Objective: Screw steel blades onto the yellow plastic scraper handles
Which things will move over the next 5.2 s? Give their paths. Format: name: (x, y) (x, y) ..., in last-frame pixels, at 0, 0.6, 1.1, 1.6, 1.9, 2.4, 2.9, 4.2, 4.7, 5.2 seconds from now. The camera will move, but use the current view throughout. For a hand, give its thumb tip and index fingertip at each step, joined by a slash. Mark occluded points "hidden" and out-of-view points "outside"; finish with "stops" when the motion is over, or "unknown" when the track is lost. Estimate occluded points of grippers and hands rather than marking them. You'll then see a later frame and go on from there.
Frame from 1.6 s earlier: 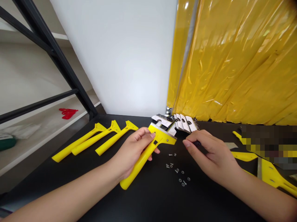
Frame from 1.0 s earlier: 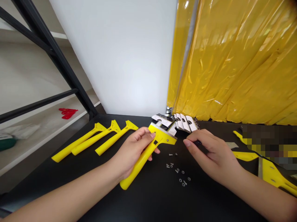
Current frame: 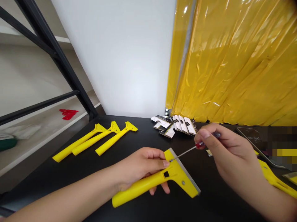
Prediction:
yellow scraper with steel blade: (157, 179) (157, 180) (157, 179) (153, 178) (145, 164) (144, 159) stops
small red and black screwdriver: (198, 146) (196, 147) (194, 148) (188, 158) (180, 149) (178, 149) (178, 147) stops
small steel screw: (170, 161) (171, 162) (170, 162) (167, 158) (159, 141) (156, 137) (155, 135) (157, 139) stops
left hand: (171, 164)/(173, 168) (173, 166)/(174, 170) (173, 165)/(173, 169) (171, 159)/(167, 163) (163, 142)/(157, 147) (160, 139)/(155, 143) (158, 139)/(154, 142) (160, 140)/(156, 144) (158, 139)/(153, 144) (159, 140)/(155, 144)
right hand: (200, 133)/(200, 142) (198, 136)/(197, 145) (195, 138)/(195, 147) (185, 158)/(181, 155) (183, 152)/(182, 153) (179, 153)/(181, 153) (178, 152)/(180, 154) (180, 150)/(182, 152) (179, 150)/(181, 151) (179, 151)/(184, 154)

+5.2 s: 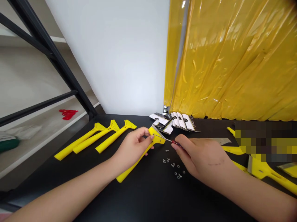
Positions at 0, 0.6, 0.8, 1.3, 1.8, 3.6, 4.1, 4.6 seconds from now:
small red and black screwdriver: (174, 142) (172, 145) (172, 143) (173, 141) (187, 129) hidden hidden (218, 126)
yellow plastic scraper handle: (116, 135) (116, 135) (116, 135) (116, 135) (116, 135) (118, 133) (116, 125) (139, 131)
left hand: (156, 136)/(153, 140) (155, 138)/(154, 139) (153, 137)/(154, 137) (151, 130)/(149, 133) (153, 135)/(151, 136) (116, 140)/(114, 131) (114, 135)/(112, 133) (148, 124)/(144, 123)
right hand: (176, 146)/(180, 149) (173, 147)/(176, 153) (172, 143)/(173, 154) (178, 143)/(171, 143) (187, 132)/(183, 130) unknown

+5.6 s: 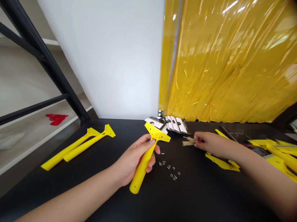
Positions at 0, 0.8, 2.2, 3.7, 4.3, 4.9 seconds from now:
small red and black screwdriver: (196, 140) (199, 137) hidden (213, 130) (183, 146) (178, 146)
yellow plastic scraper handle: (146, 157) (146, 163) (160, 169) (143, 185) (143, 187) (143, 188)
steel scraper blade: (189, 143) (190, 142) (173, 159) (168, 165) (167, 166) (170, 160)
yellow plastic clamp plate: hidden hidden hidden (216, 137) (172, 161) (166, 165)
left hand: (155, 139)/(156, 142) (158, 145)/(158, 147) (170, 163)/(171, 167) (168, 157)/(167, 170) (165, 157)/(168, 166) (171, 166)/(168, 167)
right hand: (196, 145)/(198, 145) (197, 142)/(199, 141) (167, 159)/(176, 164) (207, 130)/(217, 136) (168, 152)/(177, 159) (161, 157)/(171, 164)

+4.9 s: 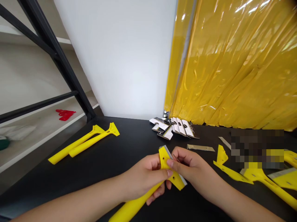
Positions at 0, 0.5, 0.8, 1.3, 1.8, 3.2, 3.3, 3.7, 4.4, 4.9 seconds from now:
small red and black screwdriver: (185, 150) (180, 150) (178, 150) (184, 151) (184, 169) (192, 148) (193, 149) (193, 151) stops
yellow plastic scraper handle: (146, 193) (151, 172) (150, 165) (146, 176) (142, 169) (147, 178) (146, 177) (144, 179) (144, 178) (142, 176)
steel scraper blade: (175, 165) (172, 154) (170, 147) (167, 146) (158, 137) (166, 145) (164, 143) (164, 143) (166, 144) (161, 140)
yellow plastic clamp plate: (171, 169) (169, 163) hidden hidden hidden hidden hidden hidden hidden hidden
left hand: (177, 171)/(172, 171) (164, 166)/(174, 154) (162, 161)/(162, 131) (169, 151)/(167, 160) (161, 142)/(155, 150) (165, 150)/(162, 158) (164, 149)/(161, 156) (164, 148)/(159, 165) (165, 149)/(161, 166) (162, 146)/(157, 164)
right hand: (166, 161)/(176, 168) (173, 156)/(176, 174) (171, 159)/(179, 169) (174, 155)/(176, 165) (184, 167)/(175, 170) (176, 155)/(179, 160) (178, 151)/(181, 160) (181, 150)/(183, 163) (183, 151)/(175, 157) (183, 149)/(184, 167)

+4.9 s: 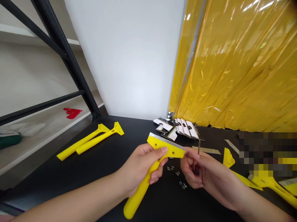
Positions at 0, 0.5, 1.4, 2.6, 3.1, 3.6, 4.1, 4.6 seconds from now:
small red and black screwdriver: (199, 154) (201, 147) (193, 147) (195, 151) (195, 149) (195, 150) (196, 154) (194, 158)
steel scraper blade: (167, 141) (161, 136) (160, 136) (160, 136) (161, 136) (161, 138) (165, 144) (165, 144)
left hand: (168, 146)/(163, 165) (165, 143)/(159, 158) (164, 142)/(159, 158) (164, 143)/(158, 156) (165, 144)/(158, 157) (165, 146)/(158, 157) (169, 151)/(161, 162) (169, 152)/(162, 164)
right hand: (190, 151)/(190, 169) (192, 147)/(185, 148) (187, 147)/(188, 144) (188, 153)/(188, 154) (190, 152)/(191, 155) (190, 153)/(190, 156) (201, 156)/(198, 154) (197, 161)/(196, 161)

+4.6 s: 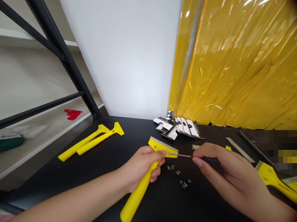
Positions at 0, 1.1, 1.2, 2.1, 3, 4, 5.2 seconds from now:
small red and black screwdriver: (193, 157) (187, 156) (186, 154) (186, 158) stops
yellow plastic scraper handle: (146, 178) (143, 171) stops
left hand: (168, 152)/(161, 163) (166, 150)/(157, 158) stops
right hand: (196, 160)/(195, 159) (185, 157)/(192, 164) (186, 156)/(189, 156) (187, 160)/(192, 165) (186, 162)/(188, 162) (186, 160)/(192, 166) (185, 161)/(189, 162)

